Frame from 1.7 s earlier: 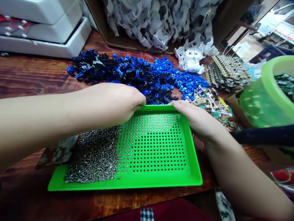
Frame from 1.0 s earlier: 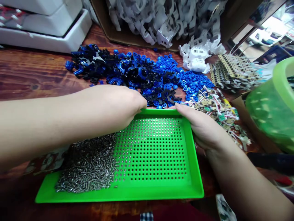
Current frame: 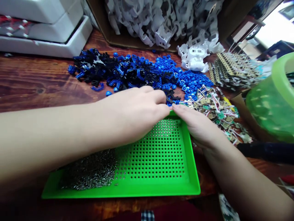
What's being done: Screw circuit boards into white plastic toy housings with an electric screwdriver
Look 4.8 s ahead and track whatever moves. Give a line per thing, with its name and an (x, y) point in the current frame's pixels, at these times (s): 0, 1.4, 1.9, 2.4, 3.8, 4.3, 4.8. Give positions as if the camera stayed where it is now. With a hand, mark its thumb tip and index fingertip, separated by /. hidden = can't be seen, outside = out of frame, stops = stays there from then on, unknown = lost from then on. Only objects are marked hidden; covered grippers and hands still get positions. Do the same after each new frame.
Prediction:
green perforated tray of screws: (129, 157) (129, 150) stops
left hand: (157, 116)/(160, 115) (98, 108)/(102, 108) unknown
right hand: (171, 106)/(164, 110) (167, 113)/(165, 114) (164, 120)/(165, 112) (156, 151)/(152, 146) unknown

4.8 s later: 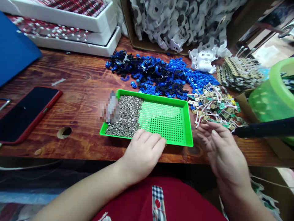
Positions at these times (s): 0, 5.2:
green perforated tray of screws: (148, 118) (143, 116)
left hand: (161, 146)/(164, 142) (168, 141)/(171, 139)
right hand: (209, 134)/(207, 125) (202, 110)/(205, 98)

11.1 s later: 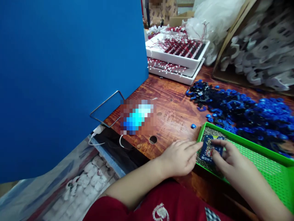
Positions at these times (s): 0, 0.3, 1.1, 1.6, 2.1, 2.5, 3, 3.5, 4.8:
green perforated tray of screws: (246, 163) (250, 166) (244, 159) (242, 158) (244, 159) (243, 158) (240, 160) (238, 158) (237, 158)
small printed card: (211, 149) (225, 157) (280, 183) (247, 147) (228, 140) (263, 159) (266, 151) (262, 182) (240, 173)
left hand: (197, 157)/(203, 145) (196, 154)/(204, 144) (198, 155)/(203, 140) (204, 152)/(201, 134) (198, 151)/(200, 135) (198, 151)/(201, 133) (200, 156)/(199, 135) (206, 169)/(198, 134) (205, 169)/(199, 135)
right hand: (211, 151)/(211, 143) (225, 158)/(224, 151) (285, 188)/outside (258, 152)/(250, 147) (232, 141)/(235, 131) (269, 161)/(271, 150) (290, 164)/(274, 155) (291, 200)/(268, 184) (258, 181)/(247, 177)

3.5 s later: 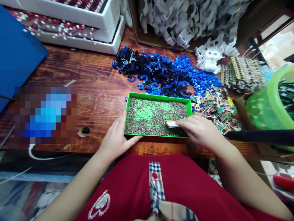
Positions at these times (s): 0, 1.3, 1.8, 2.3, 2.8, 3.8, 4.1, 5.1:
small printed card: (173, 124) (160, 126) (170, 124) (170, 112) (173, 135) (176, 115) (170, 103) (168, 112)
right hand: (185, 127)/(176, 124) (168, 126)/(165, 126) (179, 124)/(171, 124) (174, 113)/(171, 112) (183, 134)/(177, 135) (181, 116)/(179, 115) (178, 105)/(174, 103) (177, 115)/(172, 113)

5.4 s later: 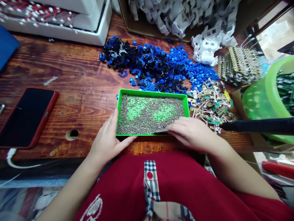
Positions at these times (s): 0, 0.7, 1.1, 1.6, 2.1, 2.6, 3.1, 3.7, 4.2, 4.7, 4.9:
small printed card: (162, 132) (166, 131) (155, 105) (155, 127) (172, 122) (159, 107) (165, 130) (166, 123) (156, 103) (153, 127) (172, 113)
right hand: (171, 132)/(168, 131) (177, 133)/(170, 131) (161, 106)/(158, 104) (164, 128)/(163, 126) (182, 125)/(177, 123) (165, 109)/(163, 107) (173, 129)/(170, 129) (177, 123)/(169, 121) (162, 105)/(160, 104) (163, 130)/(159, 128) (173, 116)/(172, 114)

